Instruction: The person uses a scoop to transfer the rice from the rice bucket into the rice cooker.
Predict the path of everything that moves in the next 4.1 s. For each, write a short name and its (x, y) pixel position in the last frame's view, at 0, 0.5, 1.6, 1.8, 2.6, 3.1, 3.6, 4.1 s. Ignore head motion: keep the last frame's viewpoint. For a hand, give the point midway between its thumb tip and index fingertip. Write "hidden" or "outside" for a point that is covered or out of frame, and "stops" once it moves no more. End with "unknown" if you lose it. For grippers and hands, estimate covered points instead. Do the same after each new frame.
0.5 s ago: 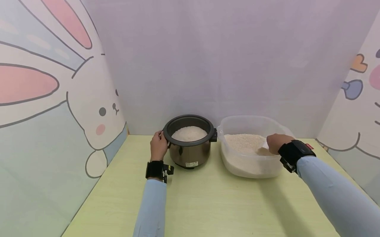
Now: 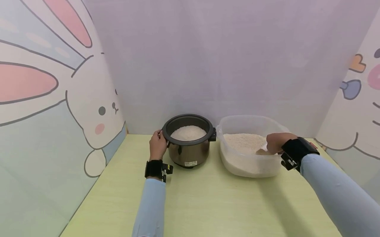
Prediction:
white plastic rice scoop: hidden (256, 150) (247, 148) (246, 147) (240, 143) (240, 140) (243, 131) hidden

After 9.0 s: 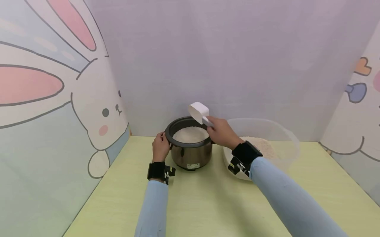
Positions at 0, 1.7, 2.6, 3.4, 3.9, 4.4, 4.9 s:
white plastic rice scoop: (200, 113) hidden (249, 150) (246, 152) (244, 151) (240, 147) (239, 143)

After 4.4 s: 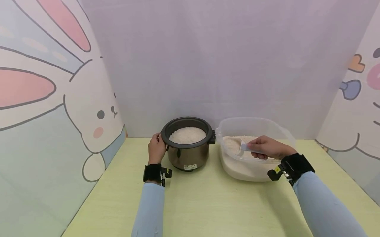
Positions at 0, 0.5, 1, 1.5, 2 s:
white plastic rice scoop: (237, 146) (236, 143) (242, 130) (242, 120) (221, 113)
right hand: (250, 150) (251, 144) (255, 135) (252, 127) (232, 124)

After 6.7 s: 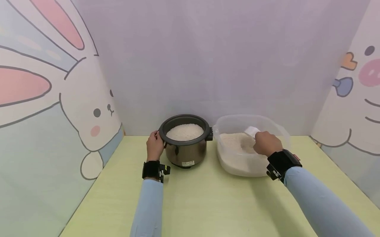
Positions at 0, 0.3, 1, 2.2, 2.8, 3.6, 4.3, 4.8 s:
white plastic rice scoop: hidden (253, 143) (244, 146) (240, 149) (239, 144) (237, 137) (240, 124) (225, 112)

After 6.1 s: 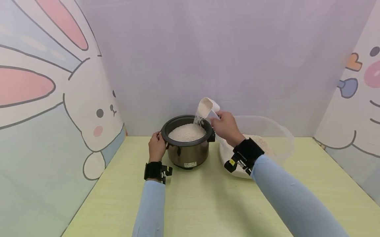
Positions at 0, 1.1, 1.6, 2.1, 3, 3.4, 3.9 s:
white plastic rice scoop: (209, 108) (199, 105) (199, 104) (198, 108) (194, 119) stops
right hand: (214, 120) (205, 116) (204, 115) (205, 120) (206, 129) stops

